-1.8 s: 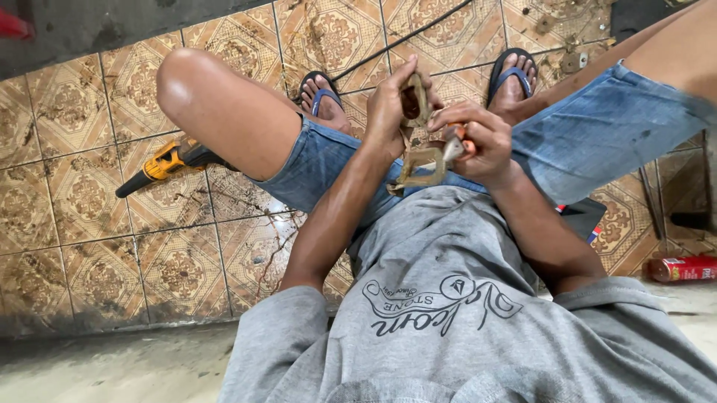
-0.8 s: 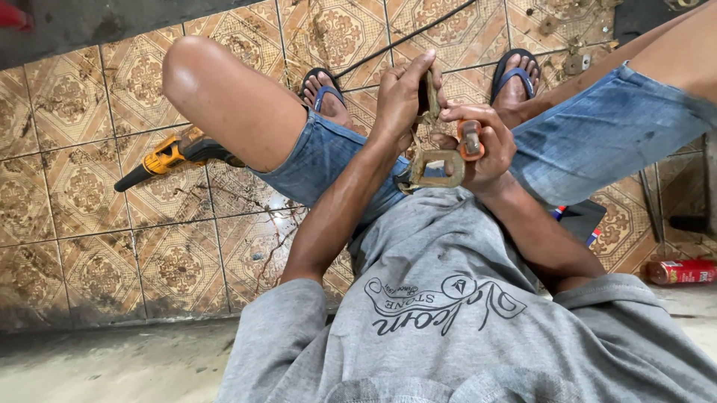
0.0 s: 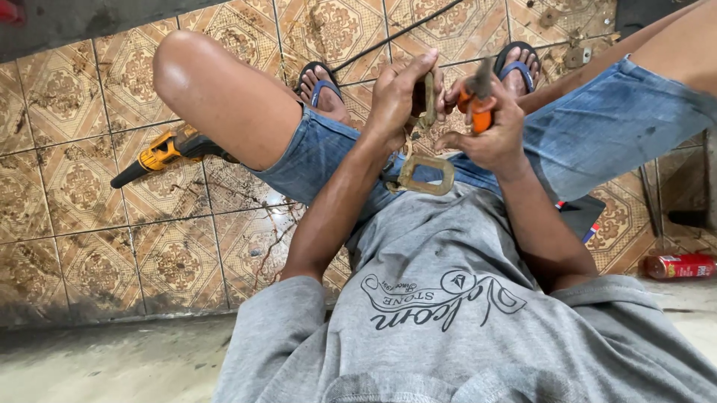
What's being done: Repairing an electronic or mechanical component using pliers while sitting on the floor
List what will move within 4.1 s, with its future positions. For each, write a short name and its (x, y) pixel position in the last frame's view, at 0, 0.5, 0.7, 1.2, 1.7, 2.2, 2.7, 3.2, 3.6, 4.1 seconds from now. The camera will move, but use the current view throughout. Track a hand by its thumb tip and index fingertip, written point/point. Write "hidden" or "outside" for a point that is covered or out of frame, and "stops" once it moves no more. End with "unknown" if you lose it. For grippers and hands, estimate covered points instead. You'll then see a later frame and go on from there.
orange-handled needle-nose pliers: (478, 98) (464, 84) (459, 79) (449, 77) (488, 74) (481, 87) (479, 100) (480, 68) (494, 57) (496, 55)
pair of wired-together motor field coils: (421, 125) (420, 130) (424, 132) (426, 131) (435, 118) (443, 120) (440, 133) (441, 114) (451, 106) (433, 97)
left hand: (436, 50)/(441, 89) (429, 58)/(441, 91) (433, 64)/(442, 97) (423, 59)/(435, 94) (408, 39)/(432, 66) (412, 54)/(420, 53) (427, 51)/(432, 96) (433, 49)/(434, 78) (440, 74)/(446, 65) (411, 60)/(444, 51)
right hand: (438, 147)/(452, 95) (431, 151)/(447, 82) (424, 153)/(444, 78) (409, 145)/(440, 73) (441, 140)/(476, 65) (442, 154)/(468, 97) (434, 158)/(463, 93) (442, 101)/(457, 76) (455, 85)/(471, 63) (466, 78)/(471, 66)

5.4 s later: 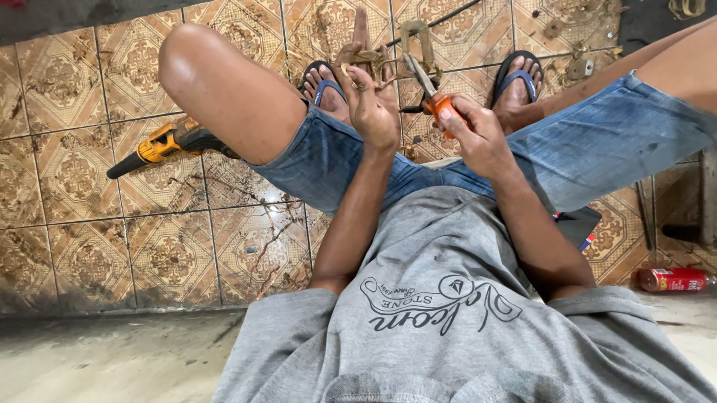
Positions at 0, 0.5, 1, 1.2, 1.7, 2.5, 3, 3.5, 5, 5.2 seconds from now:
orange-handled needle-nose pliers: (437, 102) (475, 90) (452, 105) (448, 109) (450, 103) (449, 114) (465, 92) (456, 91) (467, 114) (448, 117)
pair of wired-together motor field coils: (390, 56) (425, 94) (425, 117) (425, 127) (427, 136) (422, 140) (416, 118) (413, 120) (395, 120) (392, 116)
left hand: (383, 75)/(352, 62) (408, 72)/(420, 65) (427, 72)/(426, 75) (429, 67)/(423, 72) (435, 69)/(427, 72) (432, 69)/(437, 97) (397, 57)/(410, 74) (392, 57)/(400, 83) (376, 63)/(387, 86) (366, 65)/(376, 80)
right hand: (443, 111)/(437, 122) (435, 117)/(466, 85) (428, 131)/(449, 109) (425, 134)/(448, 114) (427, 142)/(448, 115) (430, 138)/(454, 131) (430, 112)/(448, 92) (422, 136)/(454, 108) (443, 116)/(437, 130) (440, 126)/(429, 121)

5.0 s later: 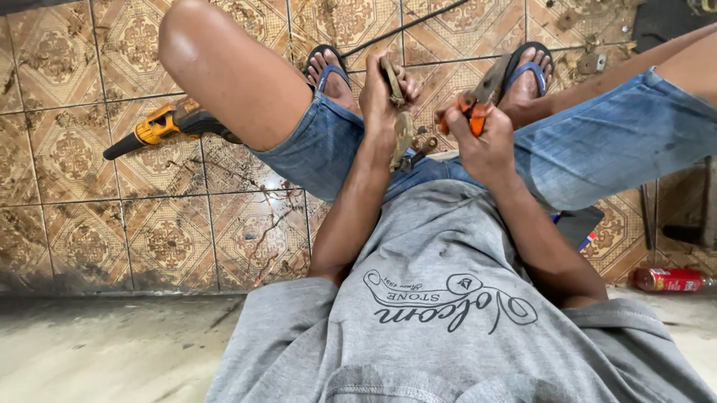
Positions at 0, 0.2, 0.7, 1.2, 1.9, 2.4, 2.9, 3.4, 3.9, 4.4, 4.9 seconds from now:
orange-handled needle-nose pliers: (476, 107) (456, 110) (439, 112) (438, 109) (435, 119) (432, 130) (447, 120) (468, 129) (489, 105) (518, 97) (509, 99)
pair of wired-together motor field coils: (400, 110) (397, 106) (407, 104) (407, 104) (405, 110) (405, 115) (414, 108) (418, 111) (429, 97) (440, 122) (445, 137)
left hand: (384, 49)/(394, 75) (373, 51)/(383, 68) (348, 54)/(373, 75) (354, 54)/(375, 76) (382, 47)/(389, 70) (386, 51)/(397, 79) (376, 37)/(404, 60) (370, 48)/(407, 59) (395, 76)/(418, 61) (398, 89)/(421, 89) (431, 117)/(405, 142)
right hand: (451, 109)/(444, 122) (448, 119)/(436, 113) (433, 125)/(437, 110) (433, 115)/(440, 110) (430, 119)/(441, 145) (437, 111)/(449, 141) (452, 123)/(466, 145) (487, 128)/(499, 158) (503, 112)/(491, 142) (466, 117)/(496, 134) (462, 122)/(487, 128)

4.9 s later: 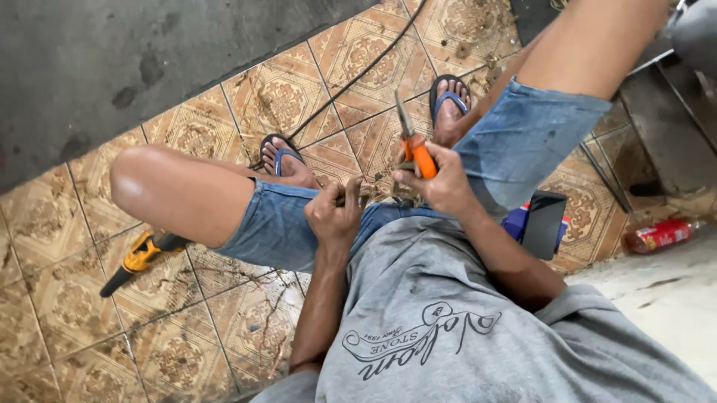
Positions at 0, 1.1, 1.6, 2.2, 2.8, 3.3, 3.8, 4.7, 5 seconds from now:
orange-handled needle-nose pliers: (413, 142) (441, 179) (410, 173) (405, 184) (385, 182) (399, 185) (399, 185) (432, 155) (431, 150)
pair of wired-together motor field coils: (376, 188) (391, 155) (376, 140) (331, 134) (340, 151) (371, 168) (386, 168) (411, 135) (406, 131)
left hand: (358, 177)/(347, 203) (377, 145)/(373, 180) (348, 140)/(352, 160) (324, 154)/(329, 159) (358, 186)/(341, 173) (368, 202)/(350, 206) (372, 195)/(366, 195) (435, 174)/(395, 157) (438, 164)/(397, 141)
right hand: (384, 173)/(407, 170) (441, 166)/(421, 150) (407, 156)/(413, 159) (419, 180)/(413, 201) (396, 192)/(405, 212) (402, 205)/(397, 184) (379, 181)/(380, 170) (429, 160)/(425, 151) (420, 157)/(416, 144)

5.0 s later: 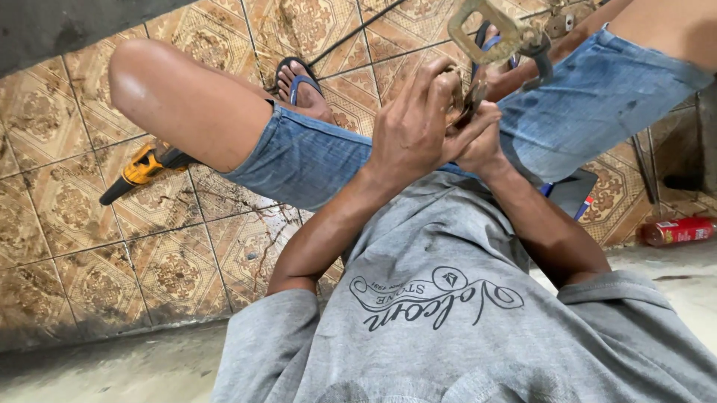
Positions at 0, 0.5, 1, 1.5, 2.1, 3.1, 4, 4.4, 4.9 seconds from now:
orange-handled needle-nose pliers: (473, 103) (471, 105) (457, 98) (474, 98) (473, 98) (481, 95) (457, 99) (457, 103) (465, 95)
pair of wired-together motor field coils: (470, 69) (438, 97) (396, 93) (418, 113) (415, 112) (429, 120) (417, 117) stops
left hand: (498, 116)/(457, 81) (484, 103)/(440, 78) (431, 96)/(399, 48) (439, 109)/(425, 80) (434, 111)/(430, 86) (429, 99)/(430, 92) (416, 105)/(407, 102) (419, 102)/(410, 99) (417, 99)/(410, 91)
right hand: (459, 109)/(457, 93) (443, 109)/(470, 65) (436, 104)/(437, 100) (442, 99)/(447, 106) (443, 102)/(451, 108) (433, 98)/(453, 81) (419, 105)/(430, 94) (425, 104)/(440, 100) (429, 101)/(439, 88)

